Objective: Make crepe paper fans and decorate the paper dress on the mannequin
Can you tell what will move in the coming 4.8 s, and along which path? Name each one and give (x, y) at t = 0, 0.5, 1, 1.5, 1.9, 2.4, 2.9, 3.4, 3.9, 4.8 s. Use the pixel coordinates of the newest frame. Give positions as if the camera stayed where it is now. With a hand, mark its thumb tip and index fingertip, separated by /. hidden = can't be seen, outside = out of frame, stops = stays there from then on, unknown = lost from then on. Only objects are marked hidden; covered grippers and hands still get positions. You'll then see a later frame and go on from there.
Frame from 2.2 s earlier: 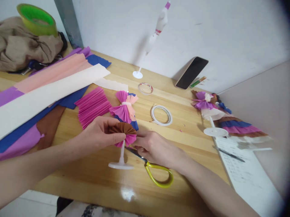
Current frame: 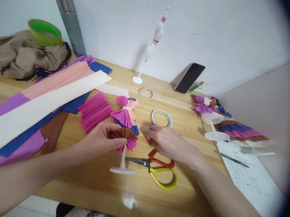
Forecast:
brown and pink pleated paper fan: (126, 139) (128, 142) (130, 143) (134, 150) (129, 148) (125, 137) (126, 136) (127, 133) (128, 134) (126, 136)
clump of crepe paper scraps: (151, 142) (154, 147) (153, 151) (152, 154) hidden hidden hidden hidden hidden hidden
left hand: (130, 145)/(135, 138) (134, 149)/(138, 142) (135, 150)/(138, 145) (134, 157)/(138, 141) (136, 151)/(134, 148) (129, 133)/(124, 128) (132, 138)/(125, 135) (133, 143)/(129, 134) (132, 143)/(132, 131) (133, 138)/(129, 132)
right hand: (156, 140)/(151, 143) (131, 149)/(134, 149) (133, 151)/(138, 151) (138, 160)/(134, 160) (135, 153)/(140, 157) (126, 141)/(131, 147) (127, 141)/(133, 147) (133, 138)/(133, 142) (134, 142)/(135, 145) (131, 141)/(129, 146)

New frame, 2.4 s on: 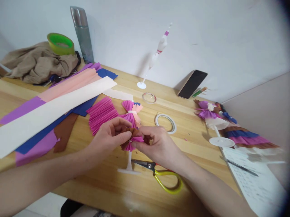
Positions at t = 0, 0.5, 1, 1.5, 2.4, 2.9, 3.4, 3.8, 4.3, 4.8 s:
brown and pink pleated paper fan: (132, 139) (133, 138) (134, 135) (134, 137) (132, 138) (131, 138) (129, 134) (129, 133) (131, 131) (132, 136)
left hand: (136, 134)/(131, 130) (138, 140)/(132, 136) (140, 144)/(136, 136) (139, 144)/(138, 134) (140, 140)/(135, 135) (133, 137)/(128, 137) (132, 132)/(131, 132) (131, 131)/(129, 131) (129, 122)/(134, 124) (135, 141)/(134, 138)
right hand: (133, 142)/(138, 148) (133, 142)/(139, 148) (139, 140)/(139, 144) (140, 144)/(141, 147) (136, 143)/(135, 148) (135, 145)/(134, 147) (137, 140)/(142, 148) (137, 140)/(143, 146) (137, 135)/(145, 141) (135, 139)/(142, 143)

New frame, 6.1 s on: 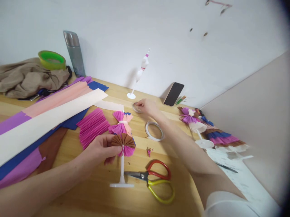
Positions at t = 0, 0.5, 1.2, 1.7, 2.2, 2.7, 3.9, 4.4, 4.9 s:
brown and pink pleated paper fan: (123, 145) (119, 136) (117, 135) (117, 137) (121, 138) (121, 135) (123, 139) (122, 138) (121, 140)
left hand: (124, 148)/(124, 149) (122, 139)/(124, 138) (123, 140)/(121, 143) (122, 141)/(124, 142) (124, 144)/(125, 142) (118, 137)/(120, 149) (122, 145)/(121, 155) (120, 138)/(125, 137) (122, 139)/(125, 141)
right hand: (139, 107)/(137, 108) (137, 105)/(137, 106) (123, 135)/(120, 140) (121, 136)/(122, 140) (121, 143)/(117, 130) (121, 140)/(117, 127) (122, 144)/(116, 130) (119, 144)/(116, 127) (119, 147)/(114, 130)

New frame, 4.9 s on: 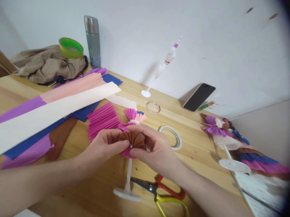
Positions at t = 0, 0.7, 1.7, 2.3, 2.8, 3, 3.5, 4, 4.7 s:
brown and pink pleated paper fan: (132, 143) (131, 143) (136, 135) (136, 120) stops
left hand: (134, 144)/(136, 146) (135, 145)/(135, 145) (129, 131)/(131, 130) (122, 127)/(122, 124) (128, 126)/(132, 126) (130, 120)/(141, 121) (129, 117)/(138, 121) (129, 121)/(138, 124) (124, 115)/(132, 119)
right hand: (129, 151)/(125, 130) (134, 145)/(126, 132) (143, 133)/(138, 123) (139, 121)/(145, 119) (139, 122)/(140, 119) (139, 122)/(139, 118) (138, 123)/(139, 119) (141, 123)/(141, 122) (141, 124)/(141, 123)

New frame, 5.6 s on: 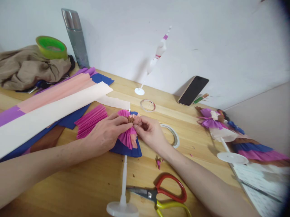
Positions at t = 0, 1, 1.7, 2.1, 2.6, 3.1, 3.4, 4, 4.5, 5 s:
brown and pink pleated paper fan: (130, 122) (131, 124) (130, 123) (131, 123) (132, 123) (130, 124) (133, 122) (129, 131) (130, 134) (129, 130)
mannequin in pink, peach and blue paper dress: (127, 138) (127, 138) (127, 138) (127, 138) (127, 138) (126, 139) (128, 140) (128, 153) (126, 157) (125, 152)
left hand: (122, 127)/(133, 128) (120, 125)/(132, 125) (131, 146)/(133, 146) (130, 149)/(130, 151) (125, 128)/(134, 130) (131, 127)/(123, 133) (135, 122)/(126, 123) (140, 137)/(134, 130) (140, 137)/(133, 129) (140, 135)/(132, 126)
right hand: (134, 127)/(135, 129) (134, 127)/(136, 130) (134, 127)/(135, 129) (134, 126)/(135, 130) (135, 123)/(137, 126) (128, 126)/(135, 133) (132, 126)/(137, 128) (133, 135)/(140, 136) (132, 139)/(134, 137) (131, 136)/(133, 134)

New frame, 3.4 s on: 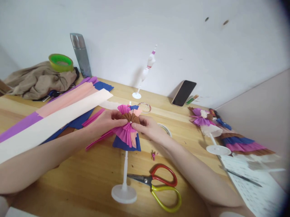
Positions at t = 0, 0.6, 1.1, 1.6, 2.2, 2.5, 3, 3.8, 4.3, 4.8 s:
brown and pink pleated paper fan: (130, 121) (127, 128) (128, 129) (127, 127) (129, 125) (127, 126) (130, 125) (134, 120) (150, 115) (147, 111)
mannequin in pink, peach and blue paper dress: (127, 135) (127, 144) (125, 146) (125, 144) (126, 141) (126, 141) (129, 138) (131, 132) (140, 125) (136, 122)
left hand: (132, 121)/(125, 122) (135, 131)/(131, 127) (135, 131)/(130, 126) (135, 129)/(130, 124) (133, 126)/(132, 121) (135, 135)/(134, 129) (129, 117)/(136, 124) (134, 145)/(133, 141) (141, 157)/(137, 154) (138, 146)/(137, 147)
right hand: (130, 125)/(135, 127) (131, 131)/(137, 132) (129, 133)/(132, 132) (129, 131)/(131, 131) (130, 128)/(135, 131) (130, 125)/(135, 132) (132, 123)/(130, 128) (131, 125)/(127, 122) (140, 118)/(141, 115) unknown

